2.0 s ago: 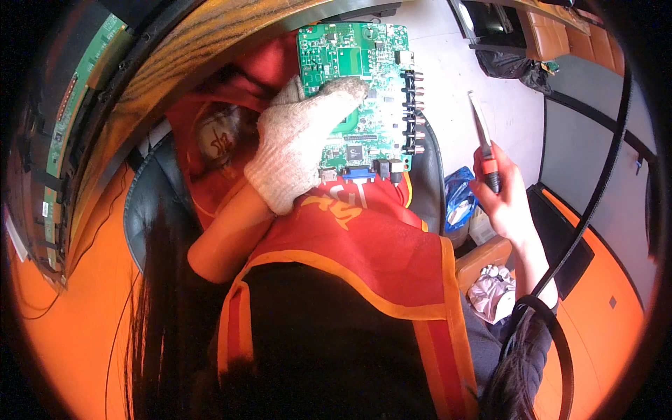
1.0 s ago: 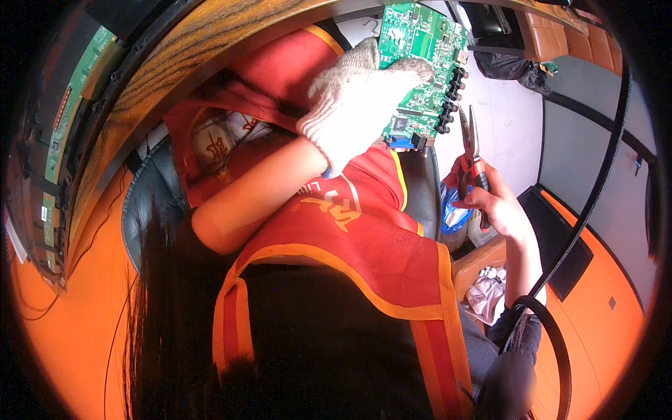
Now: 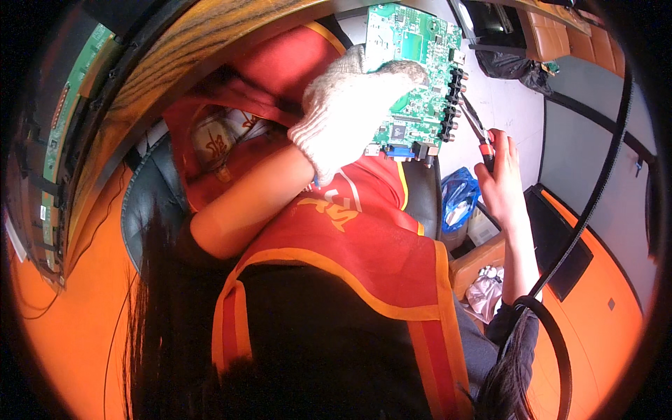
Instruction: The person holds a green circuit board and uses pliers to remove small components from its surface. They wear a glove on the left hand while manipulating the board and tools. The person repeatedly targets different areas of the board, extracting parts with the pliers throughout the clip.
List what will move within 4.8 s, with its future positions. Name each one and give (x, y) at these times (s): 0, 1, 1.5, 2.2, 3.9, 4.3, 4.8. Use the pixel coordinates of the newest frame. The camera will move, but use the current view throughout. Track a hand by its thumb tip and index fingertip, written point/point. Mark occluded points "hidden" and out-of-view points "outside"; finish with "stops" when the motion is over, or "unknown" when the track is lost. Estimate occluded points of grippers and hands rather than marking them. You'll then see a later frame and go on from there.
green circuit board: (410, 81) (410, 82) (411, 91) (404, 95) (404, 82) (402, 93) (397, 113)
needle-nose pliers with red and black handles: (486, 143) (492, 138) (505, 135) (515, 129) (509, 141) (514, 157) (484, 125)
left hand: (413, 73)/(404, 66) (412, 78)/(404, 72) (400, 85)/(404, 73) (403, 85)/(409, 74) (408, 72)/(409, 62) (400, 72)/(415, 70) (390, 100)/(400, 89)
right hand: (483, 167)/(491, 130) (494, 161)/(501, 129) (507, 154)/(513, 122) (510, 144)/(518, 118) (496, 181)/(487, 160) (508, 187)/(495, 150) (505, 127)/(501, 107)

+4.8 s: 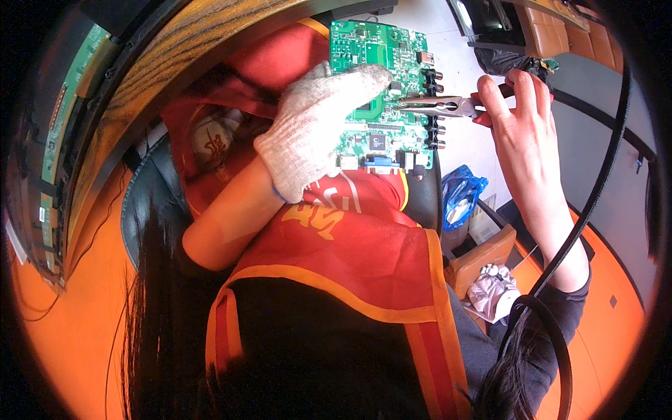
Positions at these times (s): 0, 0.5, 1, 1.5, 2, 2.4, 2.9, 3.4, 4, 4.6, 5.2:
green circuit board: (381, 94) (378, 76) (379, 89) (360, 103) (355, 101) (361, 96) (354, 96) (353, 90) (360, 89) (362, 84) (363, 84)
needle-nose pliers with red and black handles: (471, 107) (480, 97) (468, 115) (435, 126) (452, 134) (450, 151) (453, 128) (439, 128) (438, 135) (431, 135) (446, 122)
left hand: (372, 81)/(384, 72) (382, 69)/(383, 71) (382, 77)/(378, 85) (364, 90)/(368, 94) (347, 88)/(361, 80) (355, 82)/(365, 75) (366, 90)/(356, 78) (363, 93)/(354, 79) (372, 90)/(358, 80) (372, 89)/(358, 79) (377, 87)/(360, 76)
right hand: (493, 109)/(487, 87) (505, 102)/(493, 76) (495, 114)/(486, 91) (464, 125)/(465, 115) (448, 165)/(447, 152) (447, 180)/(437, 164) (465, 145)/(470, 118) (444, 144)/(454, 123) (441, 148)/(455, 135) (431, 155)/(444, 139) (453, 142)/(459, 115)

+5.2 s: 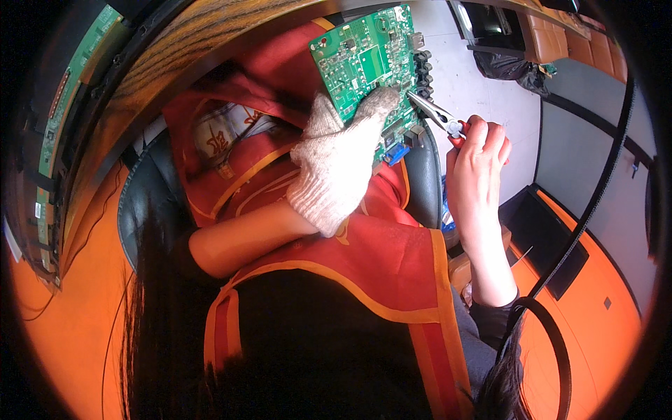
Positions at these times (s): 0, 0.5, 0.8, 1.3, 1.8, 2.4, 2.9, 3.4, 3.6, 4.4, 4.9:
green circuit board: (377, 86) (376, 87) (382, 88) (383, 85) (384, 89) (393, 94) (359, 99) (351, 91) (347, 88) (342, 83) (335, 82)
needle-nose pliers with red and black handles: (457, 128) (459, 130) (460, 135) (451, 157) (449, 206) (509, 211) (442, 156) (488, 117) (463, 106) (433, 105) (418, 109)
left hand: (393, 90)/(372, 77) (387, 96)/(370, 80) (392, 98)/(374, 78) (392, 92)/(373, 69) (391, 89)/(381, 72) (395, 83)/(384, 73) (347, 90)/(363, 83) (339, 104)/(344, 89) (343, 88)/(344, 76) (344, 80)/(334, 69) (335, 76)/(332, 75)
right hand: (464, 149)/(470, 122) (464, 149)/(473, 121) (464, 153)/(474, 130) (445, 187)/(455, 177) (451, 251)/(424, 223) (491, 244)/(486, 185) (432, 176)/(437, 143) (477, 141)/(475, 90) (476, 120)/(464, 84) (455, 124)/(434, 84) (401, 143)/(424, 89)

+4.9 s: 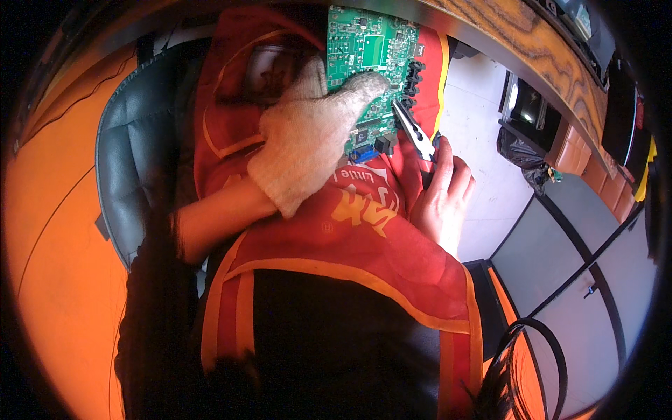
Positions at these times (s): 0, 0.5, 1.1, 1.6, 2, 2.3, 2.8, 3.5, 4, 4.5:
green circuit board: (369, 84) (367, 84) (376, 86) (372, 82) (375, 88) (375, 88) (418, 103) (407, 98) (403, 103) (399, 99)
needle-nose pliers with red and black handles: (428, 153) (425, 154) (429, 155) (417, 154) (434, 170) (450, 188) (460, 186) (486, 197) (511, 190) (490, 169)
left hand: (373, 79)/(369, 76) (372, 85)/(373, 74) (377, 86)/(373, 75) (385, 75)/(370, 80) (375, 85)/(380, 78) (360, 86)/(366, 82) (411, 92)/(418, 81) (395, 76)/(407, 79) (383, 87)/(396, 89) (390, 85)/(403, 83)
right hand: (394, 175)/(445, 138) (408, 173)/(443, 140) (406, 178)/(442, 145) (415, 186)/(431, 163) (424, 224)/(416, 194) (440, 239)/(426, 197) (446, 239)/(434, 184) (469, 231)/(473, 197) (506, 211)/(521, 165) (506, 199)/(507, 147)

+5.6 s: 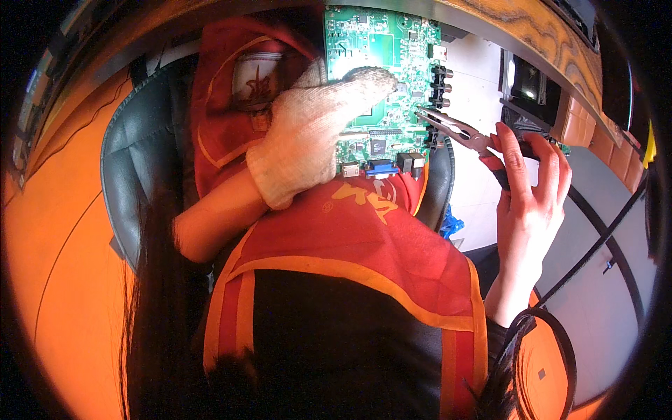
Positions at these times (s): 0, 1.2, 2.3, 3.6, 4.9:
needle-nose pliers with red and black handles: (485, 146) (495, 157) (482, 153) (439, 159) (489, 157)
left hand: (375, 80)/(389, 69) (383, 87)/(394, 79) (396, 89)/(399, 72) (387, 77)/(378, 70) (384, 101)/(395, 88)
right hand: (524, 175)/(501, 128) (517, 179)/(511, 133) (517, 183)/(497, 135) (439, 178)/(451, 163) (482, 177)/(494, 142)

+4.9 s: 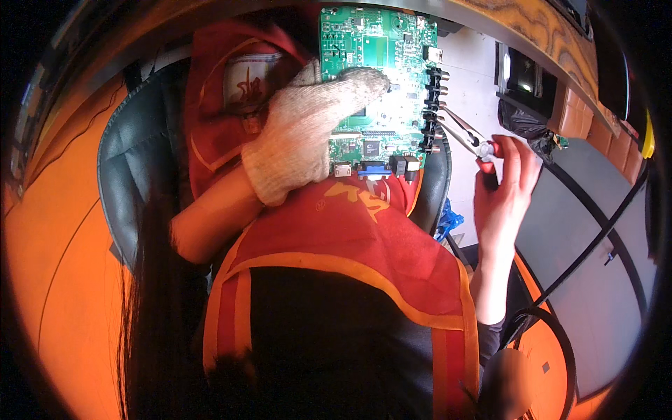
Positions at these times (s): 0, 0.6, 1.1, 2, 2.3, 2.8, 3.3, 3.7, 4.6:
green circuit board: (378, 92) (386, 104) (387, 139) (380, 152) (380, 157) (377, 157) (377, 161) (378, 161) (405, 134)
needle-nose pliers with red and black handles: (486, 151) (484, 133) (481, 142) (462, 151) (459, 152) (455, 154) (451, 158) (459, 180) (461, 197)
left hand: (375, 97)/(387, 83) (390, 95)/(404, 90) (384, 142)/(404, 125) (367, 161)/(401, 143) (385, 153)/(405, 152) (381, 161)/(403, 153) (371, 176)/(402, 152) (353, 184)/(405, 158) (408, 122)/(421, 123)
right hand: (480, 171)/(491, 135) (505, 132)/(494, 108) (493, 136)/(479, 115) (478, 143)/(462, 127) (480, 144)/(454, 127) (479, 141)/(445, 125) (472, 143)/(441, 128) (468, 181)/(460, 160) (451, 208)/(440, 192)

